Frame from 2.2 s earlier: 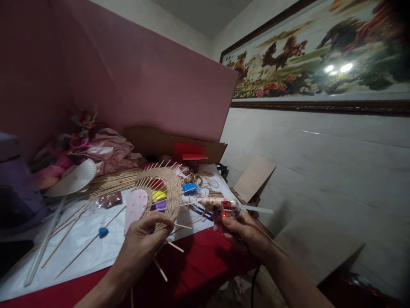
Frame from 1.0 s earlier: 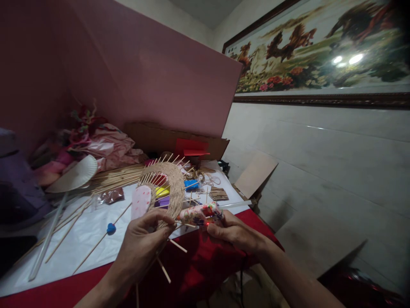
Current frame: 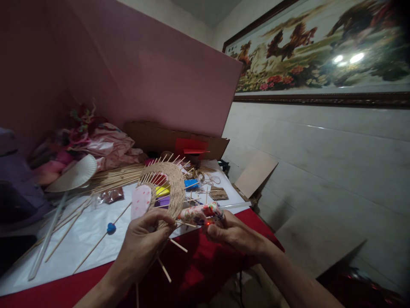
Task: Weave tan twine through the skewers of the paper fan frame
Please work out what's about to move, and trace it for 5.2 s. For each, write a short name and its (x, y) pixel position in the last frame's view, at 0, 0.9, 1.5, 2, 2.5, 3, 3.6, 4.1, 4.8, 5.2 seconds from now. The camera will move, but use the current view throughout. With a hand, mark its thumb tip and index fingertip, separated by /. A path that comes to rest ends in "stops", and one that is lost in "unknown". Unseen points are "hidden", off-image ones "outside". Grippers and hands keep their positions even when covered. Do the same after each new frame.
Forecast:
floral hot glue gun: (204, 215) (205, 214) (210, 212) (219, 206) (225, 202) (228, 205) stops

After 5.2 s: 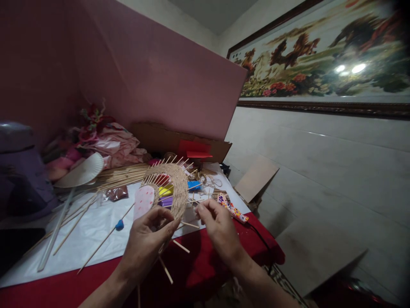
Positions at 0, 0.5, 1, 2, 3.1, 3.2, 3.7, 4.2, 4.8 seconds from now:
left hand: (180, 221)/(174, 222) (179, 221)/(174, 218) (181, 220)/(177, 216) (183, 215)/(178, 216) stops
right hand: (196, 206)/(194, 214) (184, 212)/(184, 215) (183, 211)/(184, 218) (183, 213)/(186, 217) (181, 215)/(186, 219) (180, 215)/(186, 220) (182, 215)/(183, 219) (179, 217)/(183, 221) (178, 213)/(186, 220)

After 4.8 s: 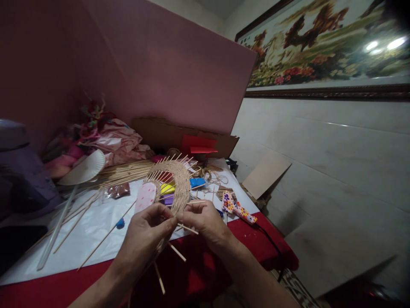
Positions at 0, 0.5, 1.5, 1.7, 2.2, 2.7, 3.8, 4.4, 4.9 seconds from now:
right hand: (176, 215)/(185, 223) (183, 213)/(186, 223) (179, 221)/(185, 225) (179, 221)/(185, 226) (181, 222)/(184, 225) (185, 219)/(185, 224) stops

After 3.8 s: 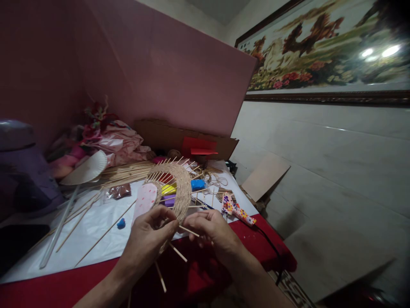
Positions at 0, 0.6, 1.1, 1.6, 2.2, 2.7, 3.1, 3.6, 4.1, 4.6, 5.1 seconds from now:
twine-woven skewer fan frame: (167, 201) (167, 201) (168, 201) (168, 201) (162, 202) (155, 207) (149, 211) stops
ball of tan twine: hidden hidden hidden hidden hidden hidden hidden (144, 156) (144, 156) (148, 150) (139, 149)
left hand: (180, 220)/(177, 222) (179, 222)/(180, 222) (179, 222)/(181, 223) (178, 223)/(180, 224) (174, 223)/(175, 220) (163, 224)/(168, 221) (124, 205)/(132, 205) (125, 183)/(133, 181) (124, 182)/(127, 189) (127, 189)/(132, 183) (122, 182)/(124, 177)
right hand: (188, 221)/(182, 226) (187, 221)/(181, 227) (189, 221)/(183, 226) (190, 220)/(183, 225) (200, 210)/(199, 212) (204, 209)/(201, 216) (205, 208)/(203, 212) (211, 204)/(208, 211) (201, 160)/(200, 171) (150, 154)/(150, 151) (145, 156)/(142, 147)

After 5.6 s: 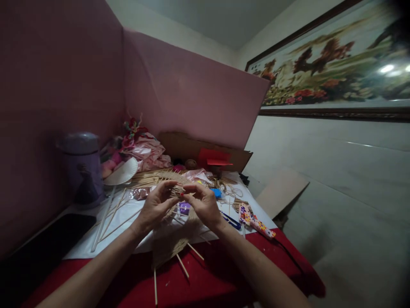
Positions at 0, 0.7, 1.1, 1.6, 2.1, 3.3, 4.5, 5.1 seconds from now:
ball of tan twine: (177, 192) (181, 201) (173, 200) (157, 199) (150, 195) (172, 162) (178, 166) (178, 166)
left hand: (181, 198)/(180, 185) (184, 208)/(184, 194) (176, 202)/(180, 191) (163, 187)/(167, 187) (154, 186)/(155, 184) (182, 154)/(178, 146) (203, 194)/(200, 197) (194, 193)/(194, 194)
right hand: (182, 197)/(180, 190) (197, 189)/(196, 195) (201, 187)/(202, 186) (221, 179)/(224, 182) (250, 186)/(256, 187) (235, 174)/(233, 174) (205, 193)/(200, 189) (203, 196)/(199, 196)

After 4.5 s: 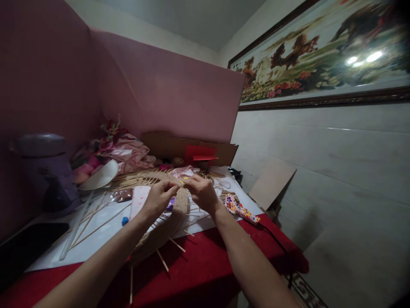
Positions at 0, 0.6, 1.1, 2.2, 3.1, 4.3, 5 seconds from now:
left hand: (182, 187)/(180, 191) (173, 188)/(174, 188) (178, 189)/(177, 190) (174, 187)/(173, 190) (176, 188)/(174, 192) stops
right hand: (185, 186)/(180, 183) (182, 189)/(179, 189) (180, 191)/(178, 192) (178, 190)/(178, 193) (178, 193)/(178, 198) (179, 188)/(181, 192) (179, 186)/(180, 190)

